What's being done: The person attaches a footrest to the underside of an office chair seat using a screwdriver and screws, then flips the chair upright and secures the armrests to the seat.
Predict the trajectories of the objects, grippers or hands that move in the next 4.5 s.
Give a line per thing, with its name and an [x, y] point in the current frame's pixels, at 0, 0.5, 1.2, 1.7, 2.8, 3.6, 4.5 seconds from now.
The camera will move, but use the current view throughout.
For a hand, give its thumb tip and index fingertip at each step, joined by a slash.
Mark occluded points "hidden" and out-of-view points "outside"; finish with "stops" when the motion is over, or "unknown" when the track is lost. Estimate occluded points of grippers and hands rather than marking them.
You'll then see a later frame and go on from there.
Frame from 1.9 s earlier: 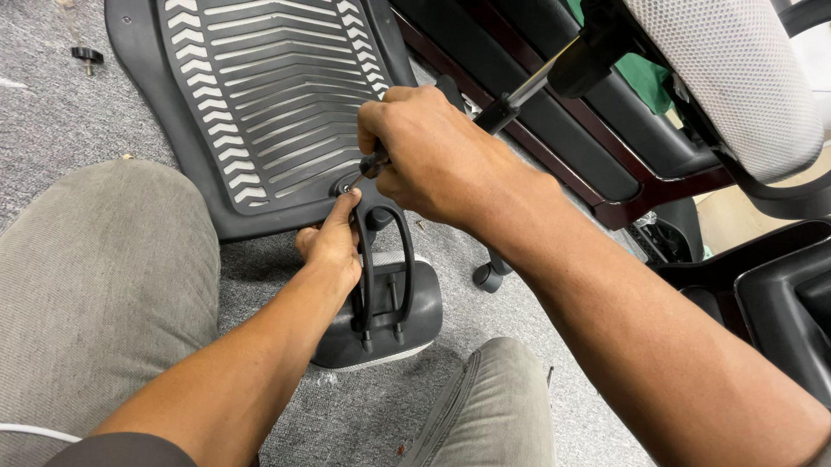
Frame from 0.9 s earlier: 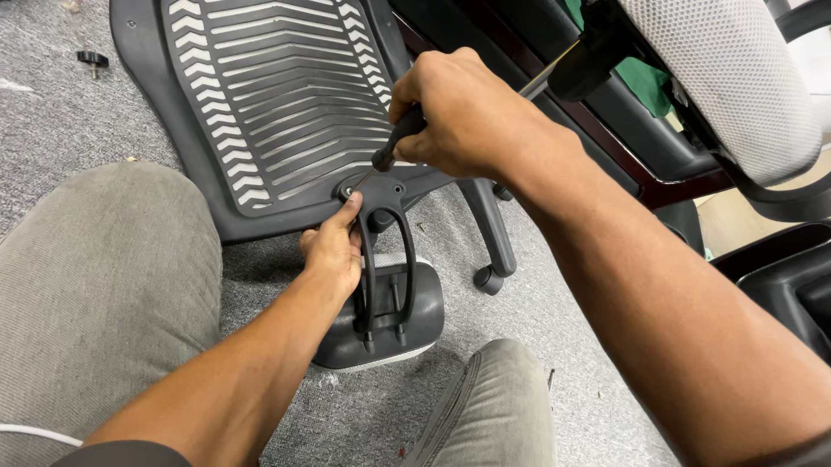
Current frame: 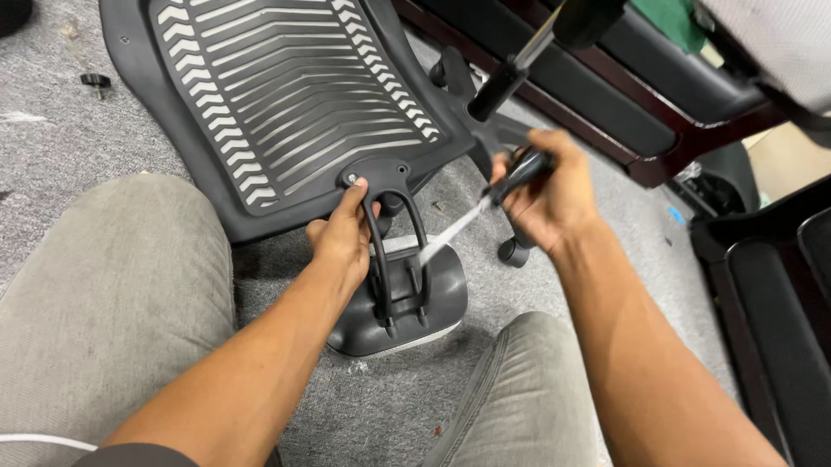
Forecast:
black-handled screwdriver: [496, 192] [429, 231] [457, 284] [576, 290] [571, 409] [548, 438] outside
right hand: [523, 138]/[513, 156] [414, 233]/[418, 190] [408, 222]/[425, 193] [563, 228]/[565, 214] [551, 411]/[555, 400] [520, 414]/[541, 410] [552, 459]/[561, 453]

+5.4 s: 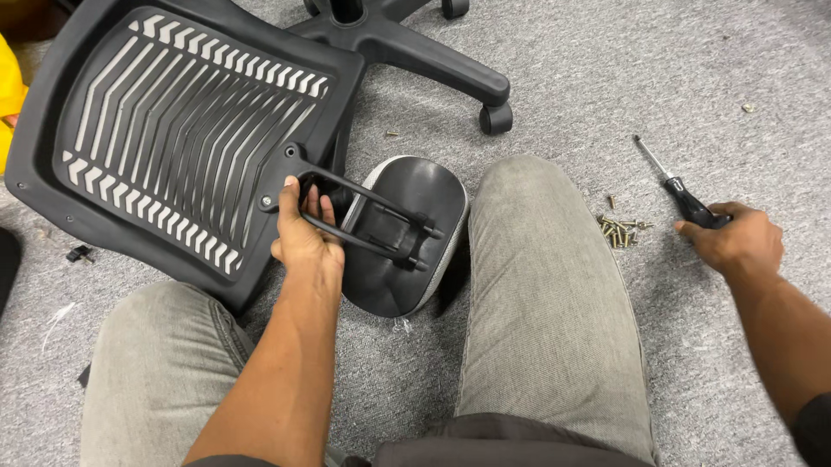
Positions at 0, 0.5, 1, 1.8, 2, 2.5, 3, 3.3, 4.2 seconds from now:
black-handled screwdriver: [722, 226] [741, 290] [693, 273] [635, 231] [628, 232] [611, 235] hidden hidden [679, 267]
left hand: [290, 178]/[300, 192] [291, 178]/[305, 201] [321, 195]/[322, 218] [349, 180]/[354, 189] [352, 180]/[358, 182] [329, 172]/[341, 178] [325, 174]/[332, 170] [312, 177]/[314, 183] [288, 184]/[314, 198]
right hand: [683, 231]/[712, 222] [695, 236]/[709, 236] [636, 230]/[658, 235] [620, 240]/[623, 209] [602, 247]/[596, 222] [603, 242]/[600, 226] [602, 240]/[602, 223] [609, 237]/[611, 221] [626, 244]/[637, 227]

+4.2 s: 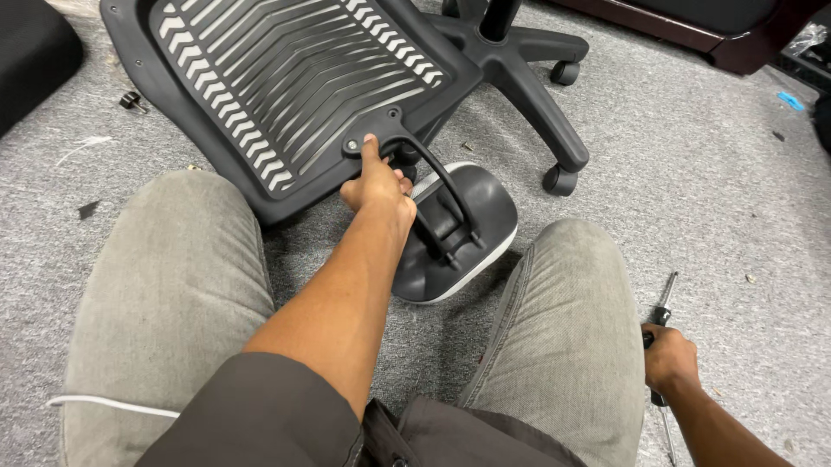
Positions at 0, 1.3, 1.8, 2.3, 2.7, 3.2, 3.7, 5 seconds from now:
black-handled screwdriver: [657, 389] [566, 161] [487, 161] [466, 154] [463, 161] [461, 156] hidden [426, 42]
brass screw: hidden hidden [427, 115] [398, 120] [400, 120] [394, 121] hidden [397, 126]
left hand: [368, 137]/[382, 161] [389, 135]/[371, 163] stops
right hand: [620, 346]/[635, 335] [503, 129]/[511, 127] [434, 113]/[432, 112] [407, 117]/[405, 118] [411, 116]/[411, 117] [401, 114]/[402, 116] [400, 126]/[403, 118] [419, 27]/outside

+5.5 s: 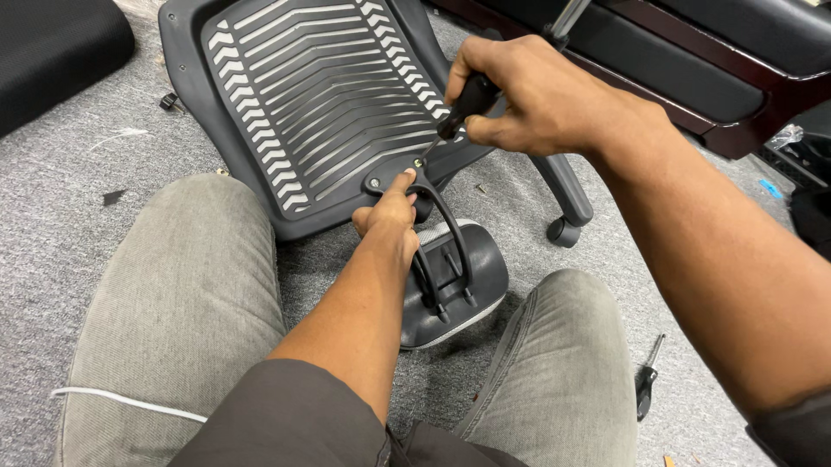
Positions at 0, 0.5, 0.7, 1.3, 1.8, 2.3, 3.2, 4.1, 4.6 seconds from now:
black slatted chair backrest: [325, 97] [325, 97] [325, 97] [325, 97] [325, 97] [325, 97] [325, 97] [325, 97] [344, 103]
black-handled screwdriver: [460, 112] [448, 110] [456, 114] [432, 118] [432, 119] [439, 124] [447, 120] [517, 132] [671, 317]
brass screw: [418, 162] [419, 165] [418, 165] [417, 165] [417, 162] [416, 165] [416, 168] [453, 160] [453, 160]
left hand: [413, 174]/[391, 208] [413, 175]/[395, 206] [413, 173]/[402, 203] [412, 174]/[395, 205] [414, 172]/[394, 204] [412, 175]/[398, 203] [411, 176]/[391, 205] [399, 173]/[403, 216] [381, 219]/[355, 179]
right hand: [474, 124]/[459, 91] [437, 97]/[468, 83] [457, 80]/[518, 99] [431, 85]/[463, 81] [430, 85]/[444, 68] [435, 89]/[476, 106] [447, 80]/[487, 103] [565, 102]/[566, 106] [690, 333]/[679, 328]

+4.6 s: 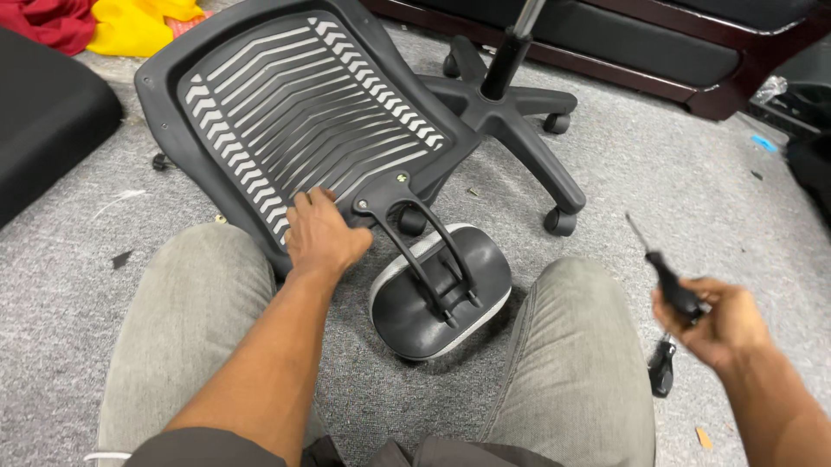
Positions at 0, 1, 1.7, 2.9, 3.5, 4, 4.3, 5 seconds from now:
black slatted chair backrest: [305, 130] [313, 129] [300, 143] [411, 251] [528, 270] [431, 237] [455, 117] outside
padded headrest with black bracket: [438, 283] [438, 283] [460, 273] [765, 190] outside outside outside outside
left hand: [359, 235]/[327, 201] [352, 243]/[338, 188] [379, 207]/[346, 171] [577, 226]/[495, 218] [822, 182]/[668, 240] outside/[622, 197] outside/[523, 41] [475, 149]/[448, 122]
right hand: [687, 290]/[677, 287] [623, 336]/[630, 333] [470, 203]/[468, 199] [460, 349]/[491, 279] [632, 400]/[679, 295] [665, 393]/[695, 276] [734, 248]/[771, 215] outside

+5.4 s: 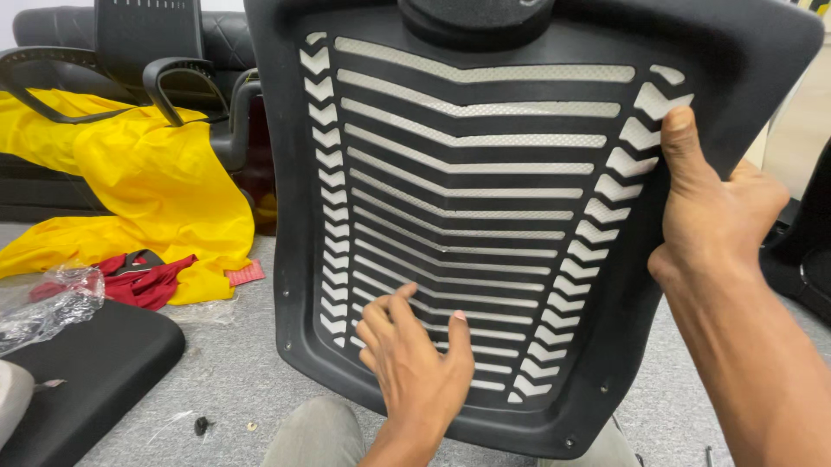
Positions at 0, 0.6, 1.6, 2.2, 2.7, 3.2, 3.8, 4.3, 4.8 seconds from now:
black slatted chair backrest: [467, 208] [504, 134] [543, 52] [529, 14] outside outside outside [537, 10] [531, 16]
left hand: [457, 320]/[405, 288] [396, 297]/[409, 305] [453, 147]/[457, 161] [451, 66]/[461, 86] outside/[462, 23] outside outside/[454, 25] [456, 16]/[465, 58] [456, 34]/[442, 84]
right hand: [678, 112]/[677, 128] outside [634, 173]/[718, 181] [598, 74]/[570, 79] [591, 26]/[567, 33] outside [572, 14]/[551, 13] [570, 66]/[559, 62] [566, 79]/[565, 76]

